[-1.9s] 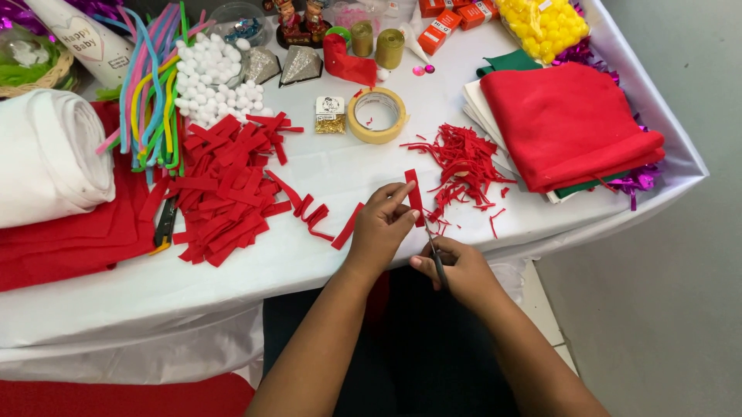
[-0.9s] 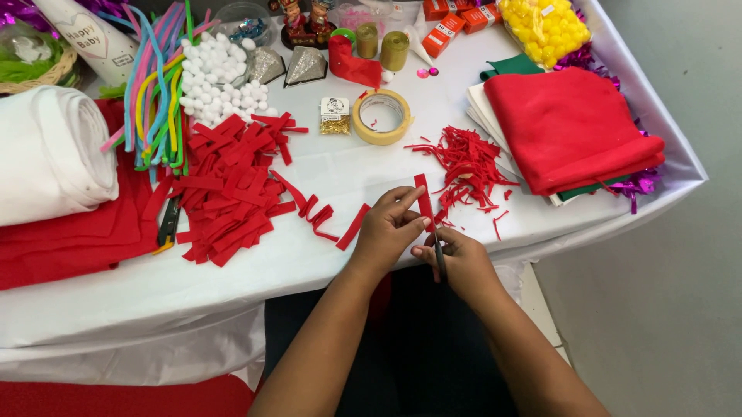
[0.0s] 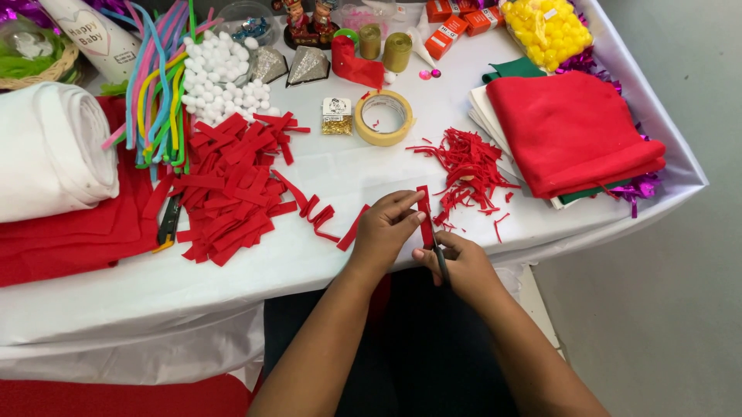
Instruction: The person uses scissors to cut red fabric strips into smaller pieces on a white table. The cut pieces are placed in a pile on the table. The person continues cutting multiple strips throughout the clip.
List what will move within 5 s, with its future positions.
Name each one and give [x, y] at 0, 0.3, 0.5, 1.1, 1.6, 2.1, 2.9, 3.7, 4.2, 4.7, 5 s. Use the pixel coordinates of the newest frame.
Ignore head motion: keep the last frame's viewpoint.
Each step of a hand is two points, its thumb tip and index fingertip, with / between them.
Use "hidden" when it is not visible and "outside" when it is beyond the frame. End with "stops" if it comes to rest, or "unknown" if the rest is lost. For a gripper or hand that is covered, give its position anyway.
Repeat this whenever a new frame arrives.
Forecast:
black-handled scissors: [438, 250] [440, 245] [440, 244] [442, 239] [442, 237] [441, 236] [469, 214] [475, 224] [432, 238] [420, 262] [420, 261]
red felt strip: [425, 215] [429, 216] [428, 216] [428, 215] [431, 215] [431, 216] [428, 234] [426, 214] [407, 207] [398, 199] [401, 201]
left hand: [420, 214]/[420, 190] [425, 217]/[422, 192] [425, 219]/[423, 193] [424, 217]/[421, 190] [426, 223]/[424, 195] [427, 223]/[424, 197] [430, 237]/[431, 188] [399, 207]/[396, 174] [409, 217]/[408, 192] [403, 221]/[399, 183] [404, 225]/[402, 183]
right hand: [414, 251]/[422, 253] [416, 245]/[422, 248] [415, 243]/[421, 247] [420, 242]/[425, 244] [418, 237]/[423, 241] [417, 238]/[423, 239] [432, 223]/[446, 198] [443, 228]/[458, 215] [401, 246]/[415, 230] [396, 270]/[402, 267] [396, 269]/[404, 267]

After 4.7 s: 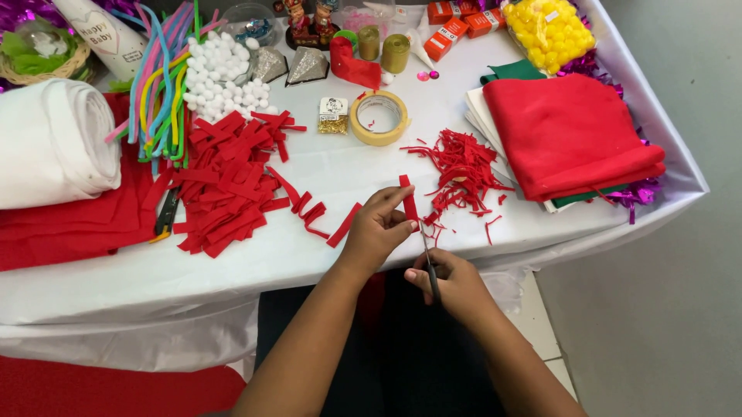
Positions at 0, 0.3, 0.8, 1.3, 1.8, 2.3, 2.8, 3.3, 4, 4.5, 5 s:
black-handled scissors: [429, 266] [429, 266] [430, 266] [429, 266] [431, 261] [432, 262] [434, 267] [441, 266] [438, 259] [447, 253] [438, 260]
red felt strip: [409, 203] [412, 204] [412, 204] [414, 204] [417, 204] [417, 204] [417, 204] [415, 206] [425, 214] stops
left hand: [413, 225]/[411, 186] [414, 229]/[413, 187] [413, 227]/[414, 187] [415, 229]/[415, 186] [419, 228]/[416, 187] [421, 230]/[417, 187] [421, 231]/[418, 187] [415, 222]/[413, 188] [424, 234]/[426, 195] stops
right hand: [405, 274]/[411, 270] [405, 272]/[412, 271] [406, 270]/[414, 271] [405, 272]/[413, 272] [405, 267]/[414, 266] [408, 266]/[417, 266] [408, 264]/[417, 264] [415, 268]/[421, 265] [415, 261]/[421, 260] [424, 258]/[430, 256] [415, 264]/[422, 261]

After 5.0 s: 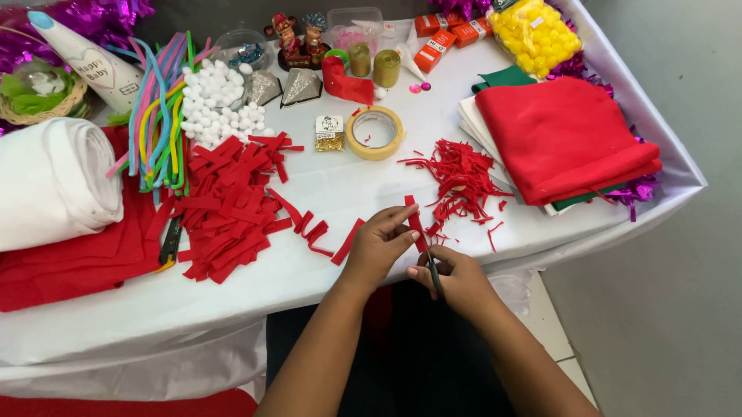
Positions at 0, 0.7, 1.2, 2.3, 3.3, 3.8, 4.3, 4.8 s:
black-handled scissors: [431, 265] [444, 260] [441, 281] [439, 280] [461, 267] [442, 224] [454, 222] [431, 258]
left hand: [415, 234]/[412, 204] [411, 224]/[413, 201] [411, 222]/[407, 198] [401, 215]/[403, 202] [402, 220]/[407, 200] [405, 222]/[404, 200] [406, 219]/[398, 199] [408, 218]/[398, 197]
right hand: [409, 270]/[416, 267] [421, 267]/[423, 262] [420, 285]/[421, 281] [412, 282]/[413, 275] [428, 266]/[442, 254] [414, 224]/[432, 212] [425, 229]/[438, 213] [409, 268]/[417, 267]

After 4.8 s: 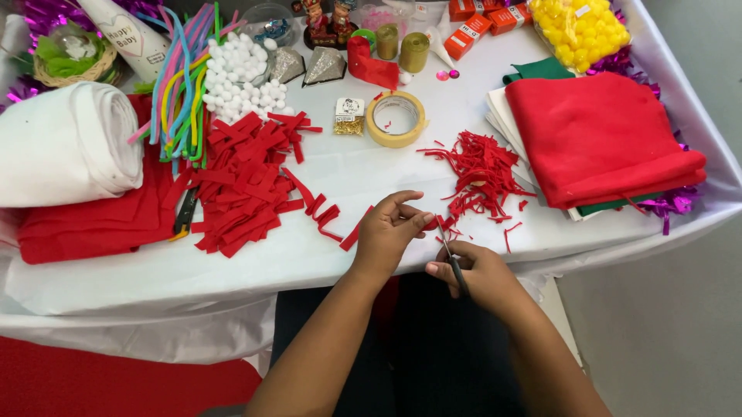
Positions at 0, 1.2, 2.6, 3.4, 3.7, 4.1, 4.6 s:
black-handled scissors: [452, 259] [463, 261] [496, 228] [467, 253] [465, 259] [451, 264] [445, 257]
red felt strip: [431, 224] [436, 222] [450, 233] [428, 210] [423, 205] [424, 204] [426, 209]
left hand: [432, 217]/[423, 194] [431, 220]/[428, 197] [446, 239]/[447, 206] [424, 212]/[432, 206] [415, 210]/[430, 197] [422, 211]/[427, 192] [426, 216]/[423, 192]
right hand: [428, 268]/[436, 268] [438, 265]/[444, 266] [457, 233]/[476, 219] [442, 263]/[448, 254] [439, 268]/[445, 259] [426, 274]/[431, 267] [419, 262]/[428, 265]

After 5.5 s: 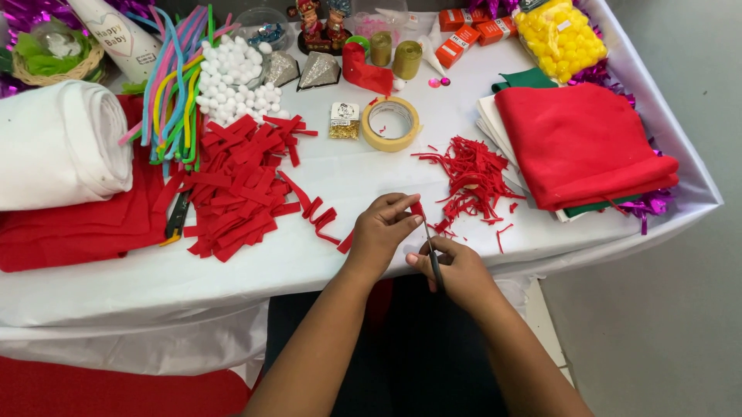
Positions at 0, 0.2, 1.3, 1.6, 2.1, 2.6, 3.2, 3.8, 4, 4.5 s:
black-handled scissors: [432, 256] [433, 255] [441, 253] [439, 252] [451, 249] [438, 269] [431, 265] [426, 268] [425, 267] [438, 265]
red felt strip: [417, 211] [419, 213] [427, 216] [426, 215] [424, 213] [419, 210] [327, 221] [323, 225] [322, 226] [319, 230]
red felt strip: [347, 242] [347, 242] [347, 242] [347, 242] [347, 242] [347, 242] [347, 242] [359, 215] [364, 211] [404, 230]
left hand: [420, 218]/[415, 194] [421, 221]/[417, 196] [426, 228]/[424, 200] [426, 229]/[424, 198] [427, 228]/[408, 179] [421, 225]/[413, 187] [316, 226]/[328, 216] [350, 219]/[351, 218] [355, 216]/[354, 216] [386, 195]/[396, 183]
right hand: [408, 257]/[416, 260] [409, 257]/[417, 260] [417, 254]/[423, 260] [415, 254]/[421, 258] [430, 245]/[428, 248] [417, 271]/[413, 263] [412, 269]/[407, 264] [407, 273]/[402, 267] [406, 273]/[400, 267] [419, 264]/[413, 260]

